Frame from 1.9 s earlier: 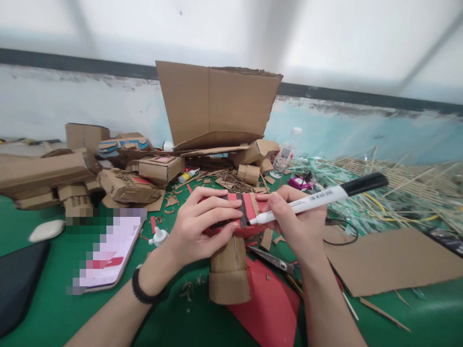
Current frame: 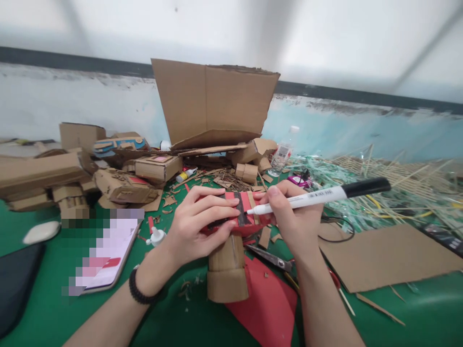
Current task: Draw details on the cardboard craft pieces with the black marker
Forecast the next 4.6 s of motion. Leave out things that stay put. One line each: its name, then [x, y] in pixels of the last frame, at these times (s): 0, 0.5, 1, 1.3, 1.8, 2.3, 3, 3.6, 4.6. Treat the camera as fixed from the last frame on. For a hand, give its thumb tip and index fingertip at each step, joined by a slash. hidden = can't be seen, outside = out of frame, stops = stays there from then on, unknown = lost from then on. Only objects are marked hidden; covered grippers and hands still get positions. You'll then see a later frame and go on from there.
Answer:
right hand: [268, 189]/[269, 210] [271, 187]/[268, 208] [270, 184]/[267, 210] [273, 183]/[267, 210] [273, 183]/[266, 209] [271, 182]/[263, 202] stops

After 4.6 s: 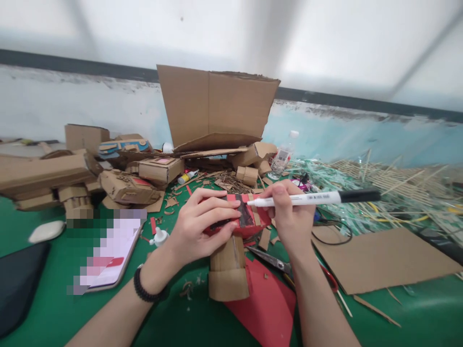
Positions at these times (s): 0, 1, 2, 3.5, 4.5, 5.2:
white marker with black cap: [315, 199] [322, 201] [321, 218] [334, 232] [328, 231] [317, 228]
right hand: [273, 184]/[263, 203] [274, 187]/[266, 210] [258, 189]/[258, 200] [264, 200]/[272, 225] [257, 193]/[258, 206] [251, 190]/[255, 201]

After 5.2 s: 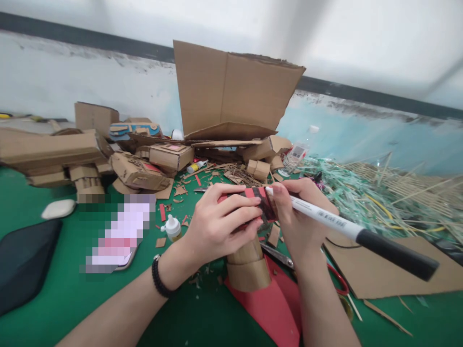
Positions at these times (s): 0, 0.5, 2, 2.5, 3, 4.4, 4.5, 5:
white marker with black cap: [350, 229] [357, 227] [367, 205] [370, 200] [367, 211] [344, 202] [346, 200] [350, 214]
right hand: [274, 184]/[275, 196] [277, 184]/[276, 194] [288, 179]/[279, 199] [297, 180]/[283, 205] [292, 182]/[281, 202] [281, 175]/[275, 195] [287, 175]/[278, 197] [279, 180]/[273, 194]

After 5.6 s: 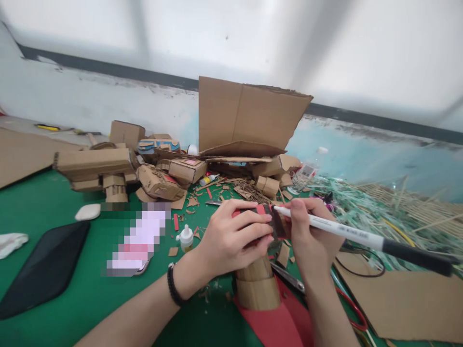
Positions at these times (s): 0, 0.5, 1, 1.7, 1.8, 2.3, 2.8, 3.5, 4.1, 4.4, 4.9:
white marker with black cap: [363, 237] [359, 231] [359, 234] [349, 235] [348, 234] [346, 235] [348, 237] [354, 237] [352, 235] [360, 232] [355, 233]

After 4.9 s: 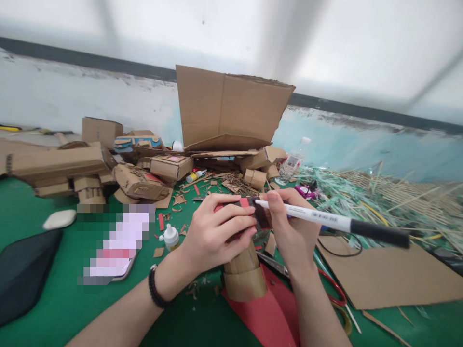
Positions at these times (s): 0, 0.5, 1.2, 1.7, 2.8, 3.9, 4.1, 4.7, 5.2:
white marker with black cap: [331, 220] [329, 221] [344, 218] [347, 221] [348, 206] [349, 208] [351, 210] [343, 217] [339, 218]
right hand: [268, 194]/[262, 203] [270, 191]/[265, 202] [277, 191]/[270, 210] [283, 193]/[274, 212] [285, 198]/[280, 224] [287, 194]/[277, 220] [287, 193]/[280, 220] [279, 195]/[270, 213] [277, 195]/[272, 215]

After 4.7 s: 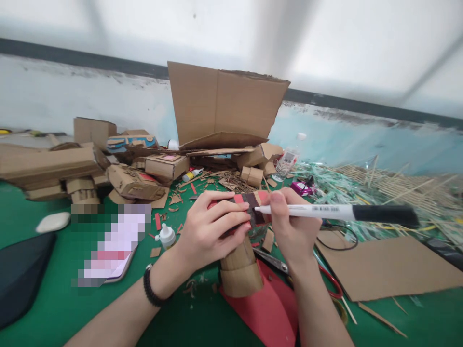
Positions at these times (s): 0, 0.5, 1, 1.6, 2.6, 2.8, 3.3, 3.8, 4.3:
white marker with black cap: [336, 212] [332, 213] [337, 209] [336, 206] [318, 223] [342, 201] [327, 193] [324, 193] [323, 194]
left hand: [247, 222]/[252, 221] [246, 221]/[252, 220] [247, 221]/[252, 221] [246, 221]/[252, 220] [212, 212]/[229, 190] [225, 200]/[231, 190] [225, 204]/[236, 193] stops
right hand: [273, 191]/[265, 210] [271, 192]/[267, 212] [271, 192]/[267, 210] [272, 191]/[269, 215] [279, 185]/[277, 179] [283, 181]/[278, 197] [273, 176]/[268, 194] [271, 176]/[266, 195] [269, 177]/[265, 196]

